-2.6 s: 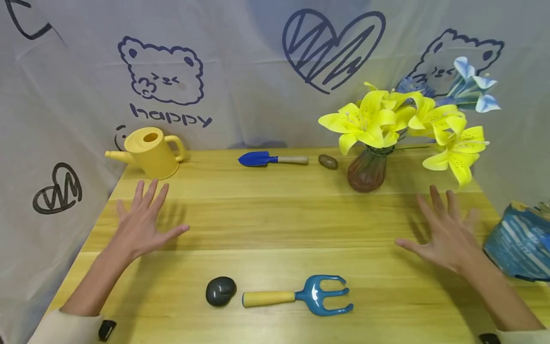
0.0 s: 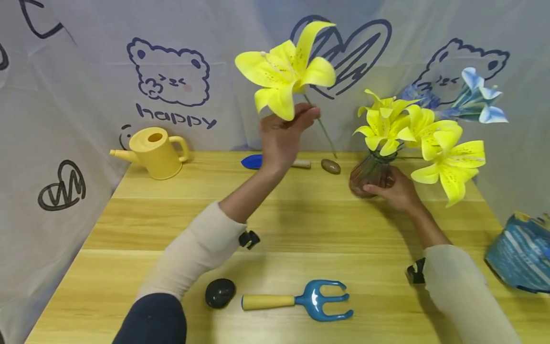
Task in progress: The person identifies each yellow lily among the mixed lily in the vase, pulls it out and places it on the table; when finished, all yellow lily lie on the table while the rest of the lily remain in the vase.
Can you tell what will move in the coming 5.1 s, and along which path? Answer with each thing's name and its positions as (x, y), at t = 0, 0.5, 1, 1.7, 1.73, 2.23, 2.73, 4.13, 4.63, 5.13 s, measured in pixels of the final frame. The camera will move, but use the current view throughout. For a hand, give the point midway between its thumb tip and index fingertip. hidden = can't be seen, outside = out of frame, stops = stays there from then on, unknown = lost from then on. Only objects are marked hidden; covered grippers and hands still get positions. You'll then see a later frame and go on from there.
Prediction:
yellow lily: (288, 78) (197, 131) (177, 193) (172, 189) stops
yellow lily: (450, 167) (450, 167) (450, 167) (450, 167) (450, 167) (450, 167) (450, 167) (459, 154) (315, 137) (234, 167)
left hand: (310, 113) (204, 166) (172, 215) (170, 213) (170, 212) (258, 177) (371, 167) (401, 162) (296, 176) (221, 205)

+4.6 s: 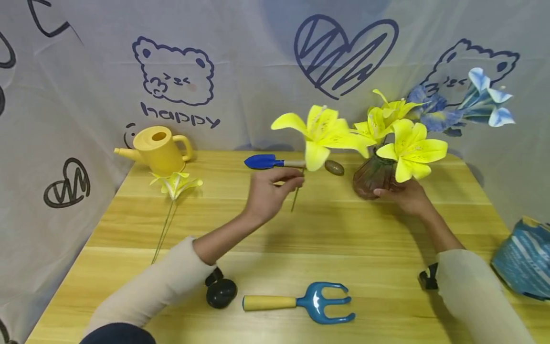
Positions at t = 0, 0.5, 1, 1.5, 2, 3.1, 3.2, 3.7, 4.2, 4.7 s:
yellow lily: (320, 139) (237, 168) (209, 191) (215, 186) stops
yellow lily: (411, 150) (411, 150) (411, 150) (411, 150) (411, 150) (408, 149) (407, 151) (422, 140) (415, 129) (287, 166)
left hand: (300, 178) (224, 205) (200, 224) (206, 219) (234, 191) (381, 165) (377, 163) (390, 153) (376, 152) (274, 188)

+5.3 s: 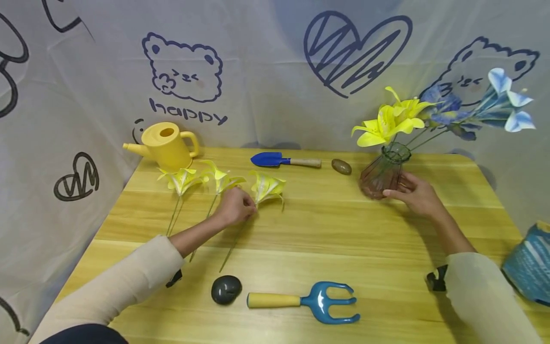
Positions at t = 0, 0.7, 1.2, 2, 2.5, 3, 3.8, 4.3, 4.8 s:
yellow lily: (382, 128) (382, 128) (382, 128) (382, 122) (369, 104) (363, 100) (315, 200) (308, 201) (305, 197)
left hand: (256, 208) (278, 196) (371, 165) (381, 143) (377, 124) (358, 135) (299, 216) (293, 218) (290, 212)

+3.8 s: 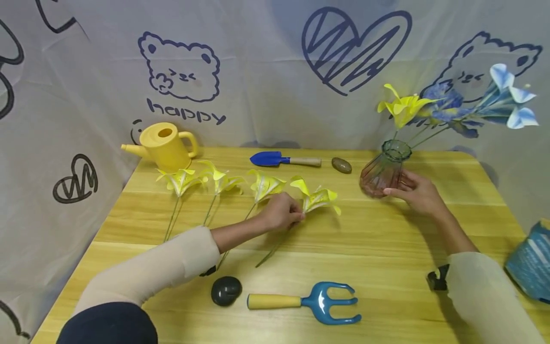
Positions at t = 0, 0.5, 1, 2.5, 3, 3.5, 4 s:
yellow lily: (315, 200) (307, 200) (305, 196) (307, 190) stops
yellow lily: (404, 109) (404, 109) (404, 109) (406, 109) (401, 78) (410, 98) hidden
left hand: (299, 216) (293, 218) (289, 212) (391, 140) (392, 116) (385, 134) unknown

